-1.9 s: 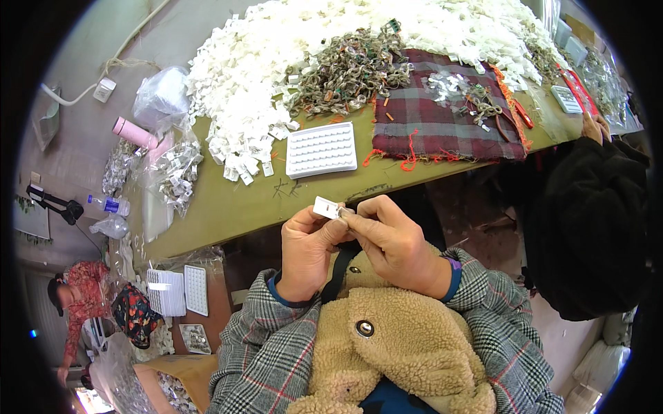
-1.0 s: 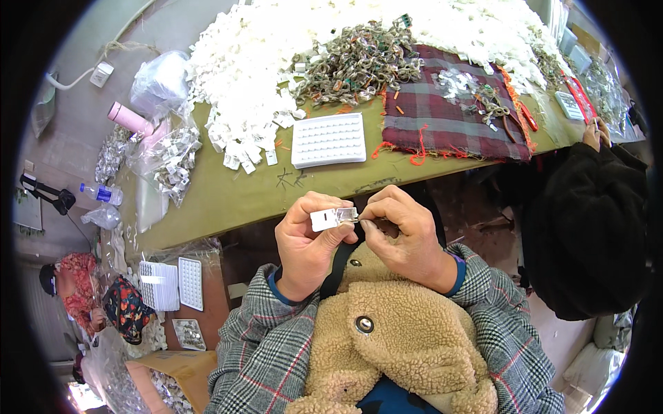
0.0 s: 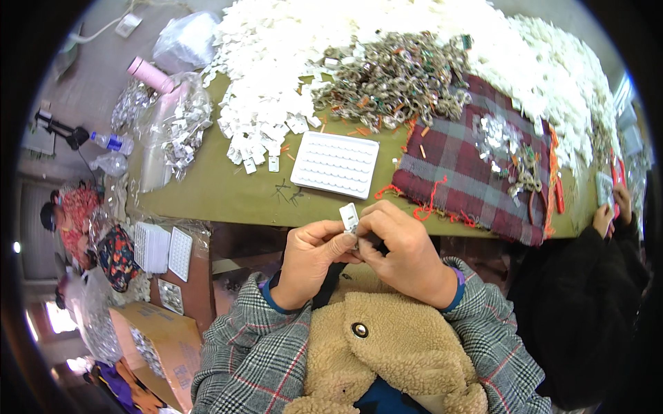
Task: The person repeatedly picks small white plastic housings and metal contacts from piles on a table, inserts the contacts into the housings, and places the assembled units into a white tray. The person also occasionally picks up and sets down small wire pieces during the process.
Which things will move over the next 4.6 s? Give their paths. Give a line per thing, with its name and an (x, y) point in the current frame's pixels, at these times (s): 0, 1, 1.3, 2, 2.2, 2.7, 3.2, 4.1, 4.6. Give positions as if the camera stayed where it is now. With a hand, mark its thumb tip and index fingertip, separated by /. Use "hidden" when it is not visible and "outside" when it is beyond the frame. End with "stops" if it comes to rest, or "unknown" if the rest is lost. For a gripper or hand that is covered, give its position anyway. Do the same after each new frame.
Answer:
white hinged plastic housing: (350, 220) (313, 190) (296, 170) (287, 180) (284, 182) (277, 190) (318, 203) (316, 206) (312, 206)
small circuit board with coiled wire: (354, 244) hidden hidden hidden hidden (291, 208) (332, 230) (320, 236) (325, 231)
empty white plastic tray: (335, 164) (331, 155) (349, 115) (184, 254) stops
white tray of button batteries: hidden (346, 185) (336, 163) stops
left hand: (350, 236)/(357, 225) (314, 204)/(315, 193) (299, 187)/(303, 173) (310, 167)/(315, 163) (309, 177)/(312, 168) (278, 195)/(287, 189) (311, 205)/(329, 203) (311, 219)/(325, 212) (310, 220)/(321, 216)
right hand: (365, 239)/(367, 232) (377, 179)/(384, 160) (396, 145)/(397, 131) (200, 235)/(205, 230) (202, 243)/(201, 239) (381, 187)/(379, 179) (374, 193)/(376, 185) (327, 228)/(315, 214) (320, 237)/(304, 214)

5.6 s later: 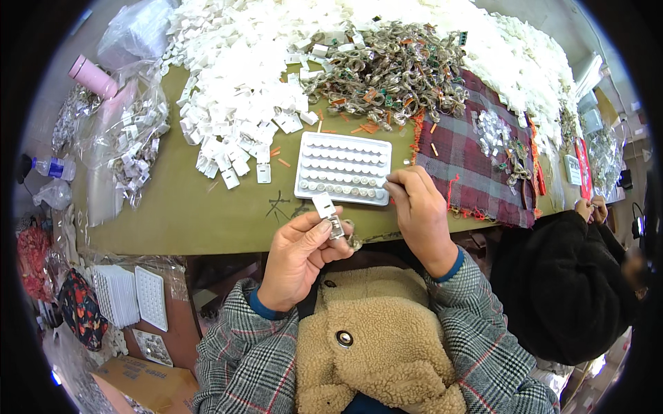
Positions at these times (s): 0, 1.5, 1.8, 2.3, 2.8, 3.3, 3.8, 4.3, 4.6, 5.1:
white hinged plastic housing: (328, 215) (338, 259) (368, 255) (373, 244) (380, 247) (380, 247) (379, 249) (338, 254) (330, 263) (338, 260)
left hand: (323, 225)/(339, 210) (320, 247)/(343, 250) (356, 242)/(368, 248) (369, 241)/(370, 231) (380, 245)/(379, 236) (380, 248)/(382, 238) (377, 244)/(384, 235) (322, 251)/(340, 240) (313, 260)/(331, 246) (322, 257)/(340, 245)
right hand: (387, 188)/(389, 180) (345, 280)/(344, 256) (373, 270)/(384, 259) (516, 201)/(518, 196) (476, 161)/(476, 152) (472, 178)/(473, 172) (447, 144)/(448, 139) (353, 252)/(353, 247) (345, 257)/(345, 252) (351, 256)/(350, 252)

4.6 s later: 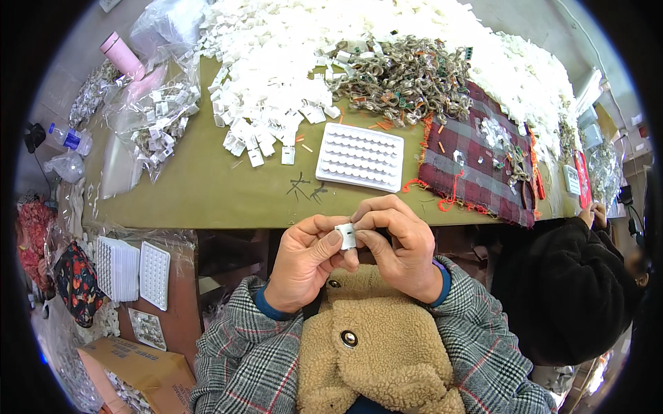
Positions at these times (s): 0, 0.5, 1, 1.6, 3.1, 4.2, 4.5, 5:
white hinged plastic housing: (346, 236) (353, 235) (346, 232) hidden hidden (294, 212) (294, 221) (294, 223)
white hinged plastic housing: hidden hidden hidden hidden (310, 151) (309, 194) (312, 204) (313, 208)
small circuit board with coiled wire: hidden hidden hidden hidden (385, 111) (361, 195) (327, 222) (325, 219)
left hand: (330, 232)/(348, 221) (339, 231)/(355, 222) (335, 227)/(349, 223) (281, 192)/(289, 197) (293, 149)/(317, 143) (308, 205)/(322, 194) (312, 217)/(319, 201) (312, 218)/(321, 203)
right hand: (361, 231)/(361, 225) (366, 233)/(366, 226) (358, 229)/(359, 223) (301, 134)/(295, 133) (385, 96)/(389, 102) (360, 201)/(361, 190) (335, 223)/(330, 215) (333, 224)/(333, 214)

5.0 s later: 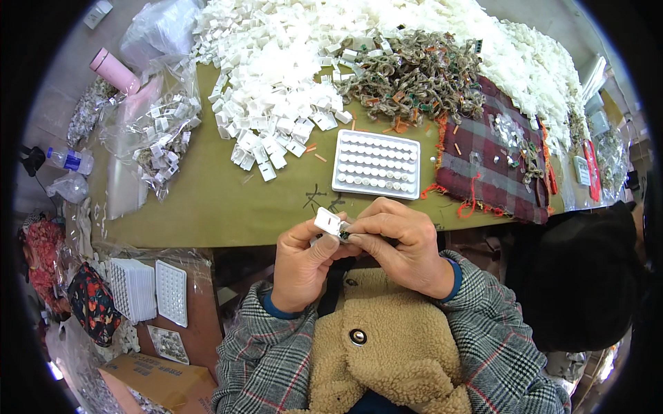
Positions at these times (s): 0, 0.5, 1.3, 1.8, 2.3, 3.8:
white hinged plastic housing: (314, 240) (310, 241) (316, 244) (319, 245) (314, 230) (329, 248)
white hinged plastic housing: (333, 225) (326, 227) (329, 252) (338, 223) (331, 212) (352, 224)
small circuit board with coiled wire: (346, 235) (342, 227) (353, 248) (351, 247) (357, 238) (367, 257)
left hand: (332, 235)/(339, 217) (338, 232)/(334, 218) (347, 260)/(336, 243) (338, 235)/(345, 225) (333, 223)/(339, 211) (340, 237)/(355, 230)
right hand: (354, 240)/(354, 230) (353, 239)/(349, 223) (359, 251)/(365, 245) (367, 245)/(361, 237) (417, 184)/(415, 173) (369, 238)/(362, 222)

